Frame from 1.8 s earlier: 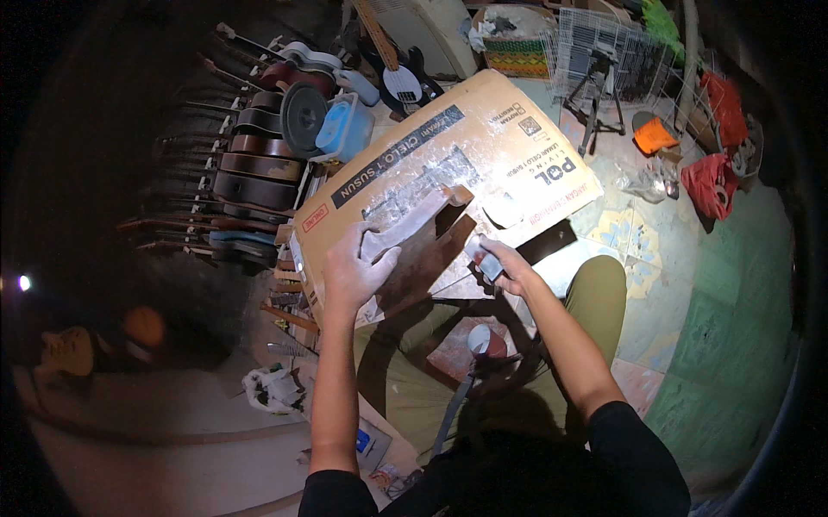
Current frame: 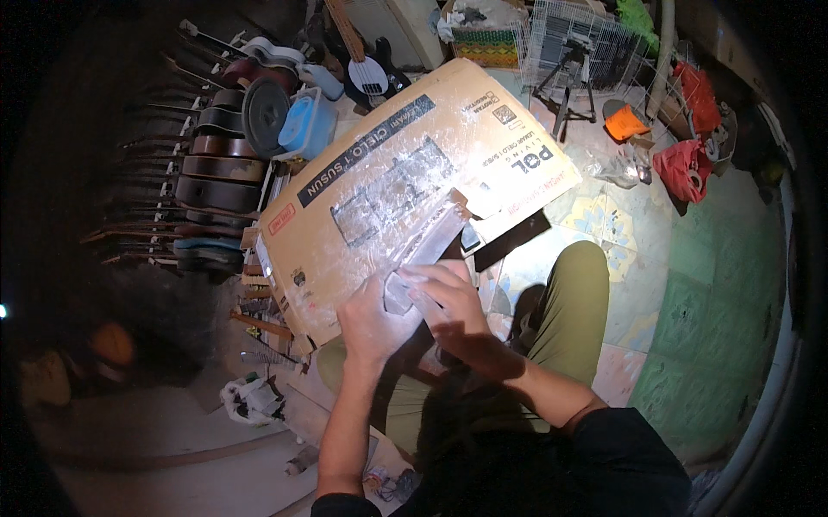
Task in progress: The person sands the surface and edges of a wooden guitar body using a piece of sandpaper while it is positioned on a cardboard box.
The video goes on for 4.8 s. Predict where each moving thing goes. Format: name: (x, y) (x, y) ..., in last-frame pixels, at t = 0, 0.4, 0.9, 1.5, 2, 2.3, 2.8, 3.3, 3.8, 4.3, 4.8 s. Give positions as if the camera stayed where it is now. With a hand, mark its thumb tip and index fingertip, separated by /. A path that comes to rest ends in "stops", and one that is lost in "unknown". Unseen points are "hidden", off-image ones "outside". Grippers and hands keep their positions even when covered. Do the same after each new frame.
small folded sandpaper piece: (411, 277) (422, 288) (409, 282) (453, 274) (446, 289) (446, 274) (442, 271) (432, 266) stops
left hand: (415, 294)/(392, 263) (413, 291)/(386, 251) (408, 291)/(375, 246) (416, 298)/(380, 248) (426, 302)/(395, 257) (425, 301)/(407, 266) (427, 300)/(411, 269) (425, 296)/(405, 266) (424, 297)/(406, 263) (427, 296)/(404, 261) (431, 306)/(410, 269)
right hand: (420, 295)/(406, 276) (416, 304)/(403, 284) (411, 304)/(397, 279) (448, 280)/(443, 272) (426, 285)/(433, 277) (424, 281)/(439, 276) (420, 285)/(434, 279) (415, 275)/(435, 276) (416, 278)/(433, 279) (411, 276)/(425, 272) (415, 271)/(433, 271)

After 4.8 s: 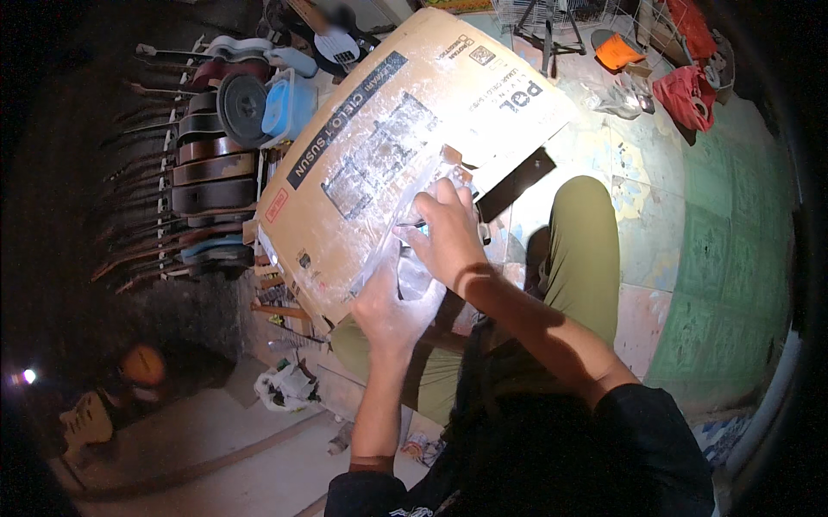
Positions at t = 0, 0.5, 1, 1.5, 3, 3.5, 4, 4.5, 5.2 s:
wooden guitar body: (414, 222) (420, 234) (418, 253) (407, 261) (397, 234) (394, 229) (385, 231) (362, 223) (365, 200)
small folded sandpaper piece: (419, 229) (488, 257) (459, 252) (464, 254) (447, 183) (491, 113) (418, 183) (378, 177) (344, 196)
left hand: (426, 274)/(395, 240) (436, 286)/(406, 257) (463, 294)/(436, 266) (456, 287)/(433, 256) (414, 247)/(382, 224) (407, 243)/(375, 220) (389, 242)/(358, 214) (329, 212)/(331, 210) (306, 202)/(310, 197)
right hand: (405, 240)/(424, 236) (484, 266)/(480, 248) (492, 259)/(458, 248) (490, 269)/(458, 255) (467, 204)/(436, 186) (502, 141)/(481, 116) (433, 222)/(409, 193) (391, 215)/(365, 183) (360, 230)/(342, 188)

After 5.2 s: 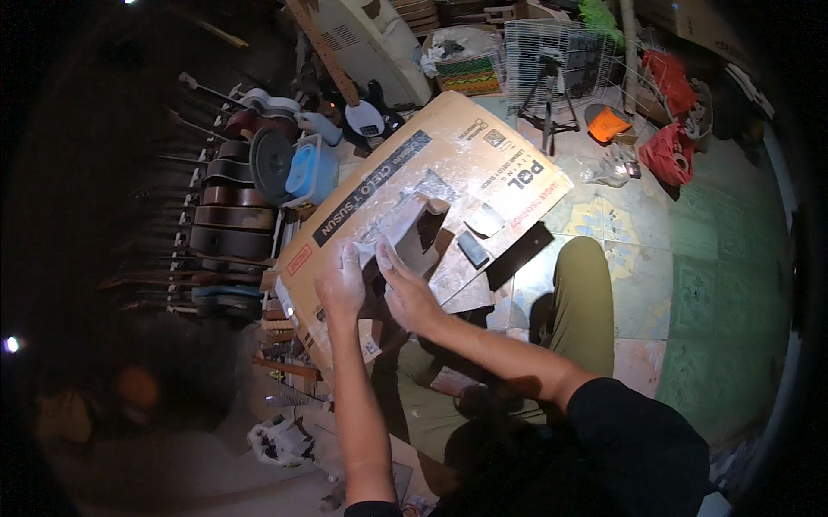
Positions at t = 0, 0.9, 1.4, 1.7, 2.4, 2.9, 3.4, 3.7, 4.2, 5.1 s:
wooden guitar body: (401, 252) (397, 257) (399, 265) (409, 265) stops
small folded sandpaper piece: (384, 246) (416, 217) (410, 235) (427, 208) (416, 246) (391, 258) (392, 264) (393, 245) (392, 246) (387, 256)
left hand: (351, 247)/(353, 243) (360, 243)/(351, 238) (369, 256)/(359, 246) (376, 257)/(366, 249) (377, 257)/(368, 251) (373, 256)/(367, 254) (368, 259)/(367, 259) stops
right hand: (394, 278)/(385, 238) (413, 243)/(397, 216) (423, 247)/(405, 235) (435, 243)/(415, 225) (438, 256)/(414, 234) (419, 280)/(387, 254) (416, 288)/(385, 258) (422, 281)/(392, 251) (423, 279)/(393, 252) (417, 282)/(382, 253)

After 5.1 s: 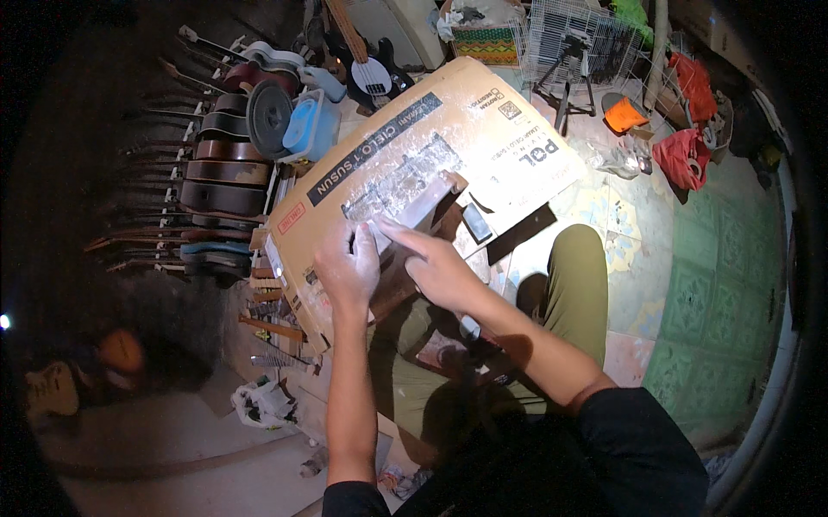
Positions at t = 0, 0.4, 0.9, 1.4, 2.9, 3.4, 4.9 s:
wooden guitar body: (404, 240) (404, 240) (405, 244) (403, 244) (426, 244) stops
small folded sandpaper piece: (384, 225) (418, 190) (423, 196) (423, 191) (505, 269) (508, 268) (449, 287)
left hand: (363, 226)/(360, 229) (365, 223)/(361, 234) (371, 222)/(365, 228) (371, 217)/(365, 222) (399, 266)/(366, 244) (407, 275)/(371, 252) (419, 263)/(392, 238)
right hand: (414, 255)/(380, 221) (440, 235)/(413, 210) (441, 243)/(414, 215) (442, 236)/(413, 207) (510, 272)/(500, 256) (520, 277)/(507, 265) (456, 283)/(425, 238)

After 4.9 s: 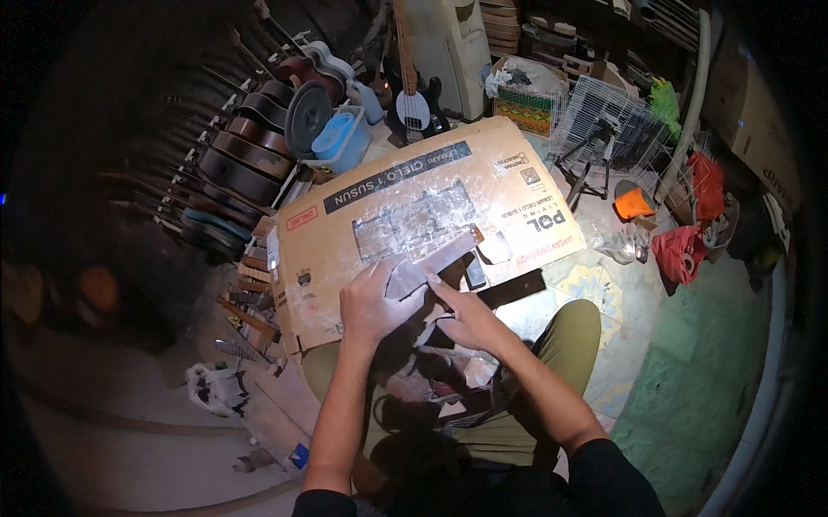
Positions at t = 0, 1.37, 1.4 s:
wooden guitar body: (427, 274) (396, 239) (396, 238)
small folded sandpaper piece: (437, 318) (483, 321) (482, 320)
left hand: (416, 289)/(399, 259) (383, 217)/(360, 186) (384, 214)/(360, 185)
right hand: (443, 317)/(427, 268) (487, 322)/(482, 309) (487, 322)/(482, 309)

